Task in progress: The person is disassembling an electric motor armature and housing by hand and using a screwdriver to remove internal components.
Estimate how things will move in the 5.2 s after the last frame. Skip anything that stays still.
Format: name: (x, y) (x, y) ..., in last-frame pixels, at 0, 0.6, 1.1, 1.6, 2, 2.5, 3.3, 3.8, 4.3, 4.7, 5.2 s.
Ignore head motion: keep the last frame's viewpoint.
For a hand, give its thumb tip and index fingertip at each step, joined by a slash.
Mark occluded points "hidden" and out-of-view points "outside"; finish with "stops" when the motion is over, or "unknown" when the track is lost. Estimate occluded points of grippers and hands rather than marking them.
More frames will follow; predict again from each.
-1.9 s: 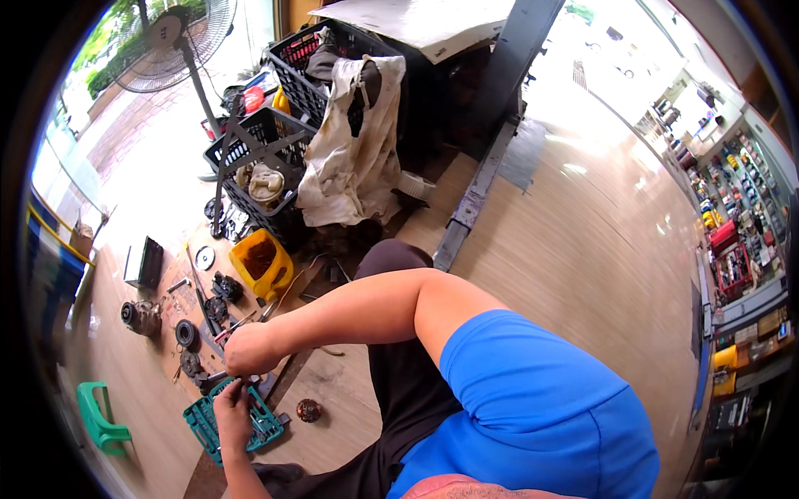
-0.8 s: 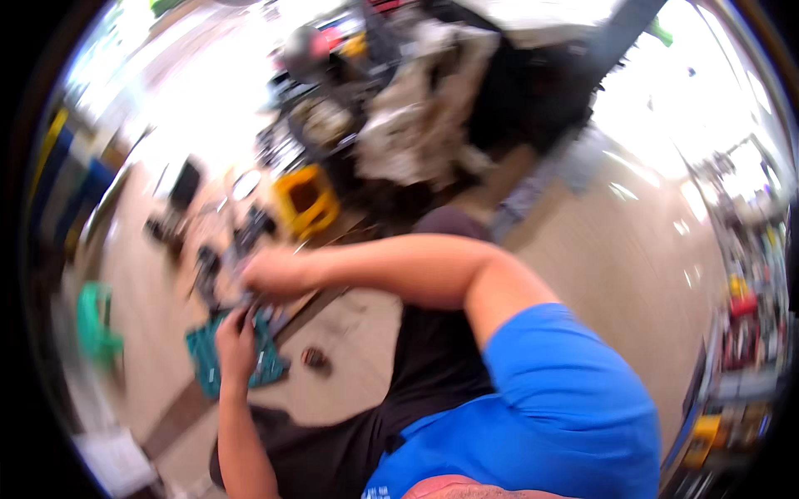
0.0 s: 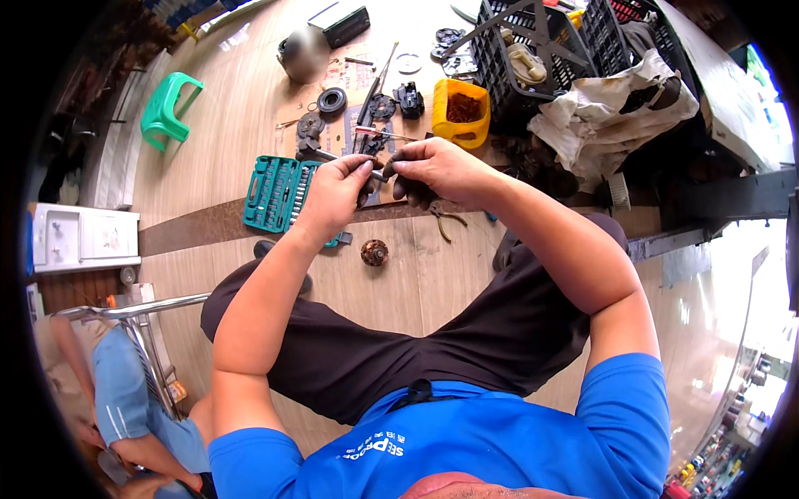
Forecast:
small bundle of copper wire: (381, 171) (377, 172) (376, 172) (374, 171) (375, 156) (359, 159) (369, 169) (378, 175) (362, 149) (363, 140) (370, 149)
left hand: (371, 167)/(378, 165) (370, 163)/(374, 166) (367, 155)/(379, 154) (366, 147)/(381, 152) (356, 132)/(373, 138) (346, 138)/(358, 143) (358, 182)/(363, 175) (370, 183)/(377, 178) (353, 155)/(357, 146) (358, 147)/(362, 139) (367, 152)/(375, 159)
right hand: (393, 165)/(388, 177) (388, 173)/(384, 182) (381, 174)/(376, 181) (373, 175)/(372, 179) (375, 177)/(376, 180) (368, 180)/(372, 184) (373, 183)/(381, 177) (380, 183)/(389, 179) (368, 151)/(375, 147) (366, 141)/(377, 136) (373, 142)/(382, 143)

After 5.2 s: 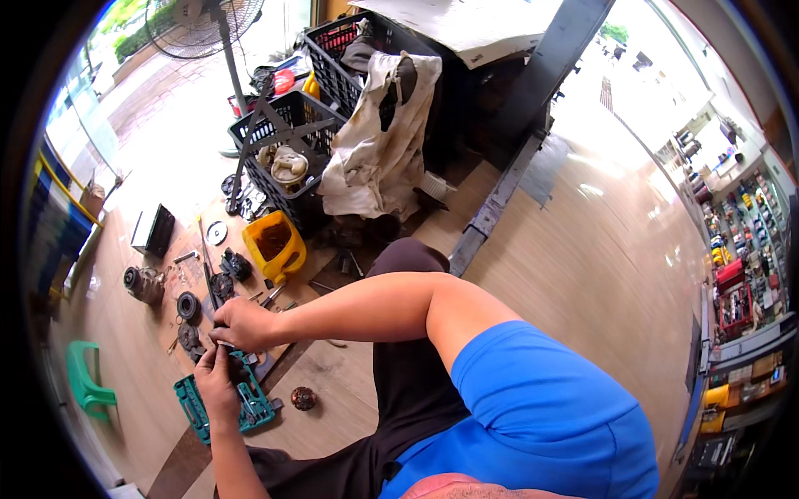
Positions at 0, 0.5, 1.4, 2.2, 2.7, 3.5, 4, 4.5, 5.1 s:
small bundle of copper wire: (218, 342) (216, 331) (213, 333) (206, 339) (201, 338) (200, 349) (200, 335) stops
left hand: (219, 345)/(229, 345) (223, 343)/(217, 334) (214, 341)/(215, 335) (210, 340)/(220, 341) (201, 346)/(215, 340) (202, 357)/(219, 353) (213, 344)/(210, 338) (198, 348)/(209, 338) (204, 343)/(206, 333)
right hand: (215, 336)/(223, 331) (218, 328)/(226, 326) (209, 330)/(217, 325) (208, 336)/(217, 331) (198, 332)/(205, 328) (198, 346)/(203, 342) (204, 327)/(215, 330) (194, 329)/(199, 329) (199, 330)/(206, 330)

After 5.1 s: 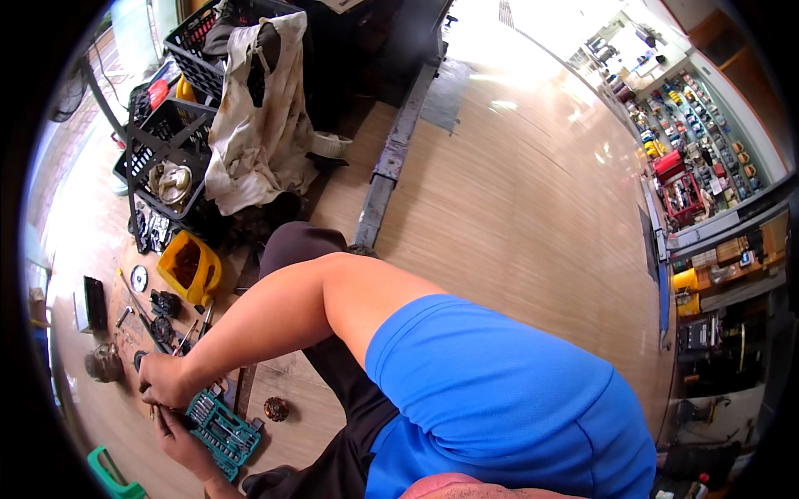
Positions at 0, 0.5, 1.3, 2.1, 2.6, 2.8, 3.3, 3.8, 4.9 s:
small bundle of copper wire: (152, 407) (151, 409) (151, 408) (161, 403) (156, 405) (161, 400) (162, 408) (165, 389) (165, 394)
left hand: (160, 409)/(158, 397) (163, 411)/(169, 400) (164, 411)/(172, 404) (170, 408)/(176, 406) (178, 423)/(179, 412) (176, 414)/(177, 406) (166, 423)/(180, 407) (181, 409)/(185, 414) (181, 403)/(179, 400)
right hand: (148, 401)/(154, 397) (148, 401)/(152, 398) (148, 400)/(156, 396) (154, 403)/(158, 398) (158, 409)/(164, 403) (156, 400)/(167, 396) (153, 409)/(160, 411) (165, 393)/(173, 395) (161, 397)/(168, 399)

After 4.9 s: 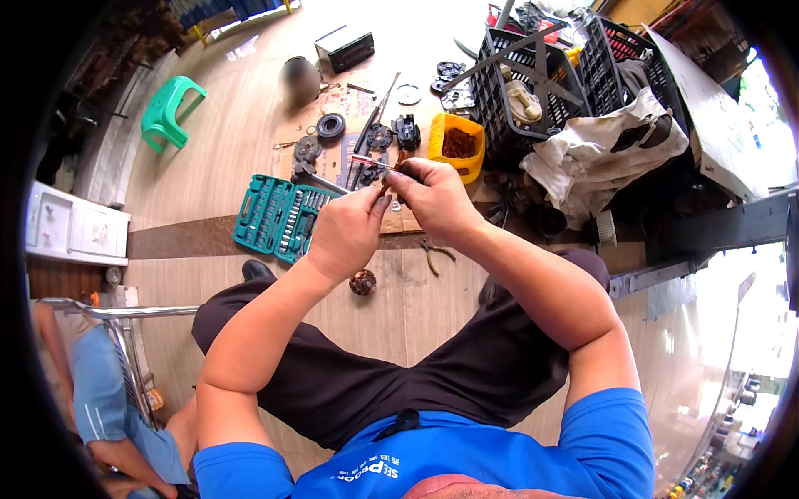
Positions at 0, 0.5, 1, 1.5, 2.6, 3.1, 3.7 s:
small bundle of copper wire: (390, 178) (387, 179) (385, 190) (381, 187) (399, 163) (398, 168) (379, 182)
left hand: (389, 201)/(384, 196) (383, 195)/(384, 203) (380, 210)/(375, 199) (370, 198)/(365, 202) (378, 192)/(382, 207) (383, 200)/(375, 195) (359, 180)/(373, 196)
right hand: (387, 175)/(385, 183) (386, 178)/(381, 180) (400, 200)/(401, 195) (393, 194)/(389, 178) (387, 182)/(376, 179) (387, 178)/(382, 182) (383, 172)/(379, 175)

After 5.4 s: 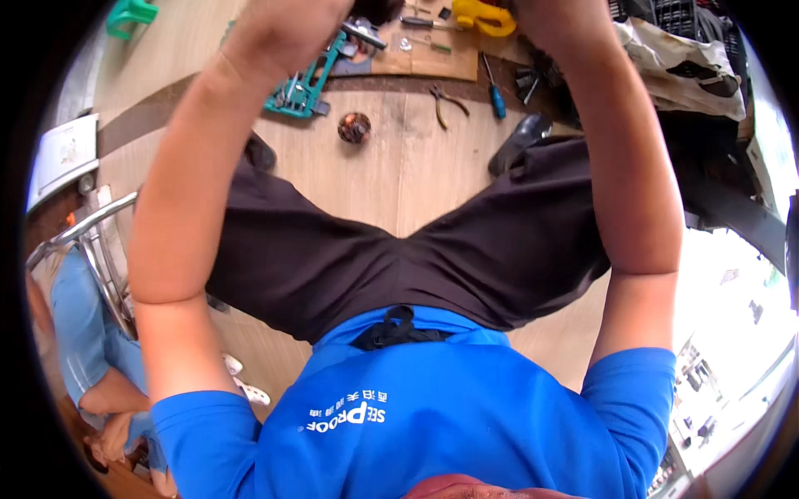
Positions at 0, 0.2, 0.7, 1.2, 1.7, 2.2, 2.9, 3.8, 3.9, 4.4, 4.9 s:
small bundle of copper wire: hidden hidden hidden (412, 48) (400, 75) (395, 52) (391, 57) (391, 44) (392, 46) (396, 59) (409, 50)

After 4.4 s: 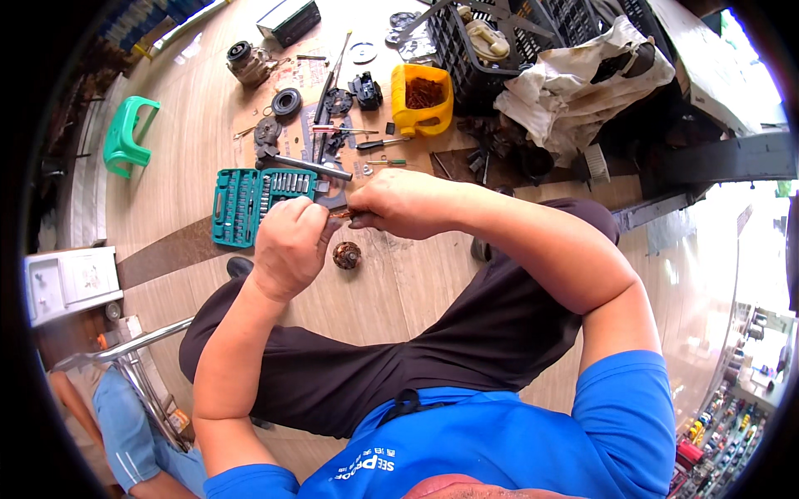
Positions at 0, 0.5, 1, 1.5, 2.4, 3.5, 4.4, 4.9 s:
small bundle of copper wire: (343, 216) (351, 205) (343, 194) (344, 198) (350, 211) (355, 205) (356, 197) (345, 196)
left hand: (336, 218)/(321, 219) (337, 208)/(327, 216) (330, 196)/(322, 196) (344, 210)/(323, 214) (333, 217)/(314, 216) (343, 211)/(324, 211) (337, 206)/(323, 208) (338, 203)/(322, 199)
right hand: (359, 224)/(368, 215) (366, 213)/(370, 197) (359, 195)/(364, 190) (365, 199)/(368, 189) (367, 224)/(375, 215) (367, 209)/(373, 198) (370, 201)/(370, 191) (363, 208)/(375, 206)

